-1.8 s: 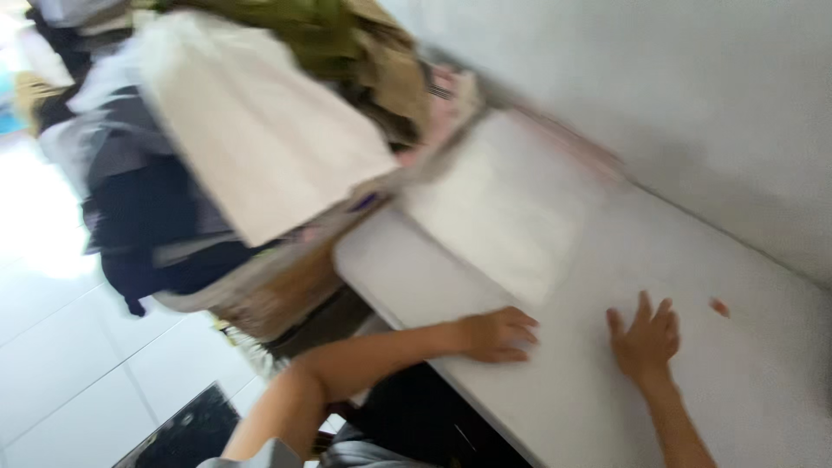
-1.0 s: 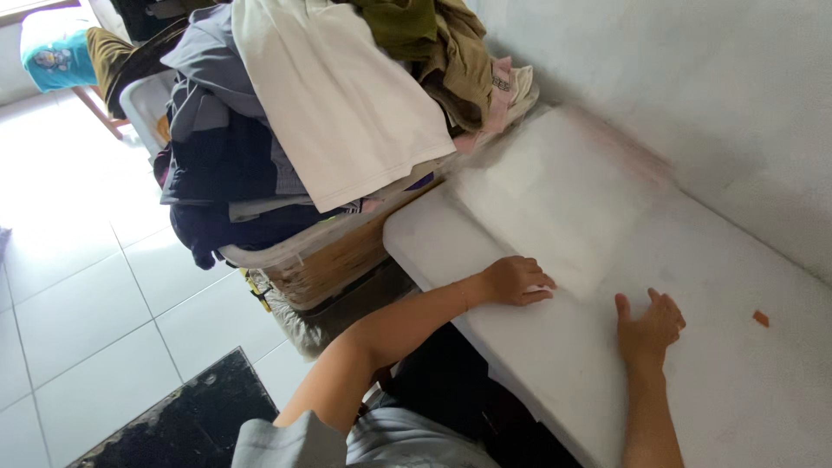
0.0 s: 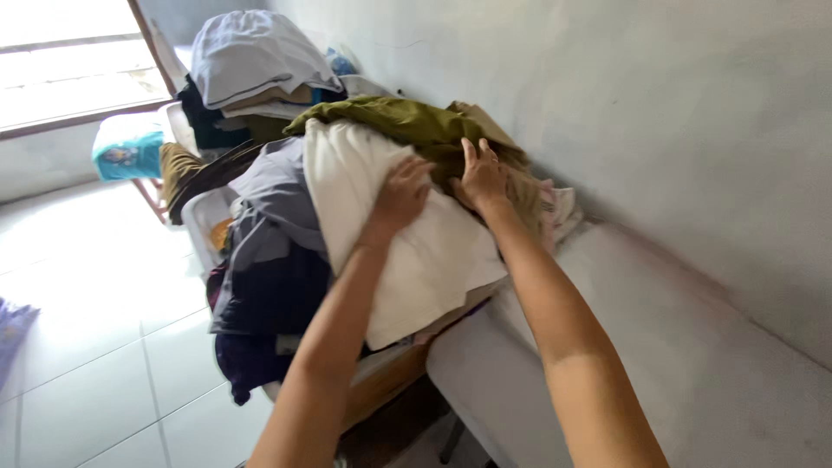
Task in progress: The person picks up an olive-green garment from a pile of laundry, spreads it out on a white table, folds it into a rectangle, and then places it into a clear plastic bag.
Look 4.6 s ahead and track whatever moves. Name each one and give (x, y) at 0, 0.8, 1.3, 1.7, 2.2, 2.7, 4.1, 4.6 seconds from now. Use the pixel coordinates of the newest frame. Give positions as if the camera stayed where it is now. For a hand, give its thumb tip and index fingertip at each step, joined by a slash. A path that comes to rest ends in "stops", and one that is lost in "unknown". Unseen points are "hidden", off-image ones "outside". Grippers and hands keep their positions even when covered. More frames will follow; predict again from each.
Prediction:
olive-green shorts: (413, 125) (416, 163) (404, 213) (446, 259) outside outside (653, 454) (646, 449)
left hand: (430, 180)/(432, 159) (381, 153)/(379, 126) (403, 186)/(415, 171) (420, 179)/(397, 150) (602, 337)/(620, 344) (631, 451)/(611, 414) outside (575, 335)/(580, 344)
right hand: (460, 184)/(473, 145) (420, 244)/(404, 249) (393, 226)/(434, 179) (457, 297)/(457, 261) outside/(702, 460) outside outside outside

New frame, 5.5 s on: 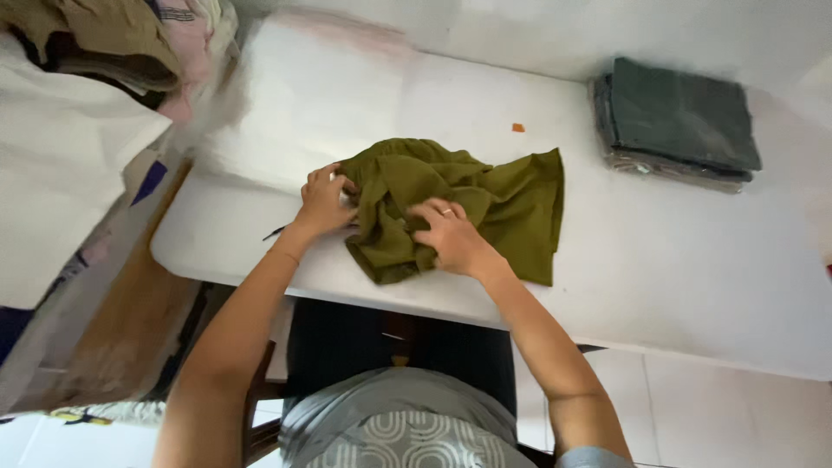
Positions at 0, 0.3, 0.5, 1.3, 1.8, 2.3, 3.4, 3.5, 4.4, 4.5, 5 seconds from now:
olive-green shorts: (449, 208) (452, 221) (458, 232) (450, 207) (447, 214) (444, 212) (445, 216) (444, 216) (438, 203) (442, 189) (444, 193)
left hand: (356, 214)/(352, 191) (354, 182)/(338, 165) (366, 205)/(358, 191) (351, 183)/(348, 153) (347, 168)/(337, 138) (346, 183)/(343, 144) (363, 209)/(321, 210) (362, 222)/(326, 214) (348, 201)/(322, 185) (348, 199)/(323, 186) (343, 156)/(339, 153)
right hand: (434, 269)/(412, 233) (503, 242)/(491, 216) (536, 220)/(521, 198) (564, 173)/(569, 169) (557, 181)/(559, 173) (511, 226)/(495, 219) (536, 227)/(555, 236) (533, 242)/(547, 239) (524, 168)/(515, 192) (544, 155)/(532, 135) (537, 239)/(556, 226)

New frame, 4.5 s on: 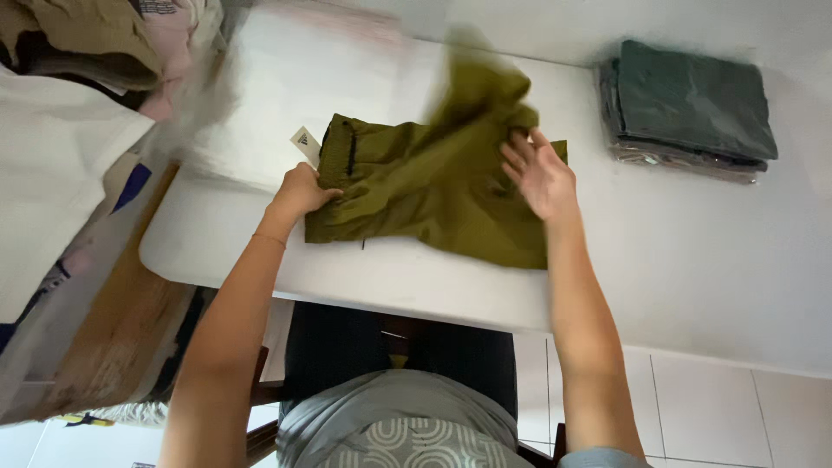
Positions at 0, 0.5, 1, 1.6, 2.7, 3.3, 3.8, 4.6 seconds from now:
olive-green shorts: (439, 182) (442, 186) (440, 195) (435, 207) (436, 207) (430, 213) (435, 212) (438, 209)
left hand: (343, 195)/(316, 181) (334, 151)/(331, 147) (332, 162)/(319, 122) (336, 168)/(343, 142) (348, 182)/(342, 152) (349, 178)/(351, 160) (348, 176)/(349, 159) (328, 181)/(323, 124)
right hand: (546, 144)/(533, 123) (539, 232)/(560, 218) (564, 253)/(562, 242) (540, 173)/(558, 175) (547, 215)/(572, 207) (451, 182)/(435, 156) (523, 209)/(501, 180) (572, 185)/(569, 206)

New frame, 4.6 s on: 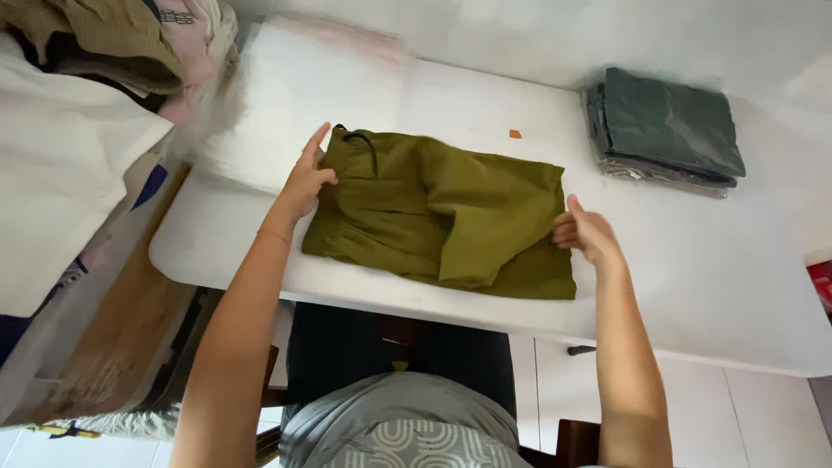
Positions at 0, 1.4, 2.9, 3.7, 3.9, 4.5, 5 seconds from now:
left hand: (339, 183)/(336, 128) (343, 177)/(329, 177) (346, 212)/(331, 190) (356, 133)/(353, 126) (356, 125)/(359, 123) (347, 136)/(328, 112) (350, 126)/(348, 113)
right hand: (566, 195)/(562, 215) (540, 197)/(543, 214) (559, 271)/(583, 258) (550, 166)/(564, 176) (542, 160)/(559, 167) (541, 154)/(558, 154) (528, 160)/(538, 148)

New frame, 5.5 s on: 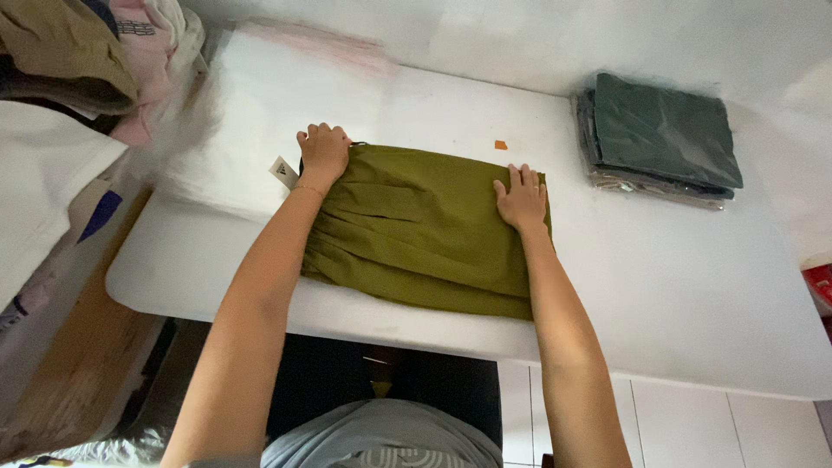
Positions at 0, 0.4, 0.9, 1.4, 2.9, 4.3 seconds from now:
left hand: (346, 139)/(339, 145) (359, 158)/(350, 143) (407, 237)/(407, 220) (332, 216)/(319, 203) (316, 260)/(291, 219) (383, 249)/(375, 225)
right hand: (497, 182)/(511, 169) (527, 175)/(541, 165) (523, 192)/(527, 183) (547, 265)/(565, 267) (549, 317)/(579, 292) (406, 228)/(403, 216)

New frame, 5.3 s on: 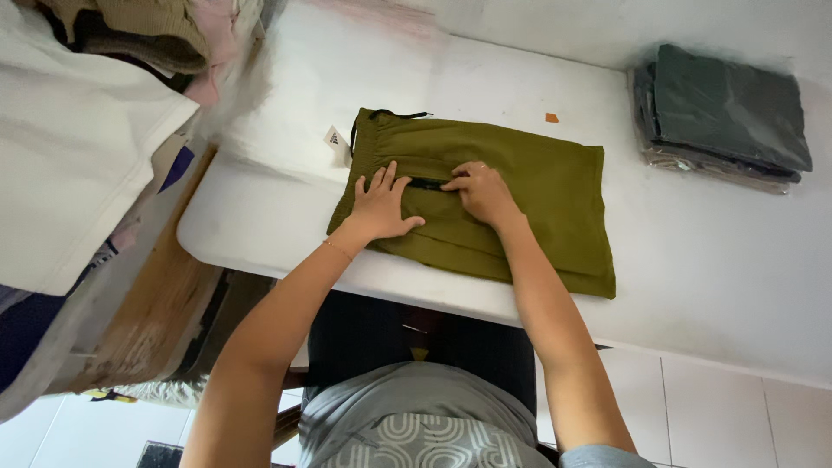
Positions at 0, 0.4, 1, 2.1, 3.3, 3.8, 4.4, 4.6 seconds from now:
left hand: (423, 220)/(407, 182) (420, 216)/(413, 179) (396, 181)/(381, 155) (404, 188)/(404, 165) (403, 191)/(403, 168) (404, 189)/(404, 166) (386, 168)/(362, 150) (386, 172)/(361, 151)
right hand: (461, 184)/(446, 191) (460, 184)/(456, 163) (490, 170)/(500, 154) (366, 147)/(370, 150) (370, 76)/(368, 83) (447, 47)/(441, 45) (418, 120)/(417, 110) (416, 115)/(417, 113)

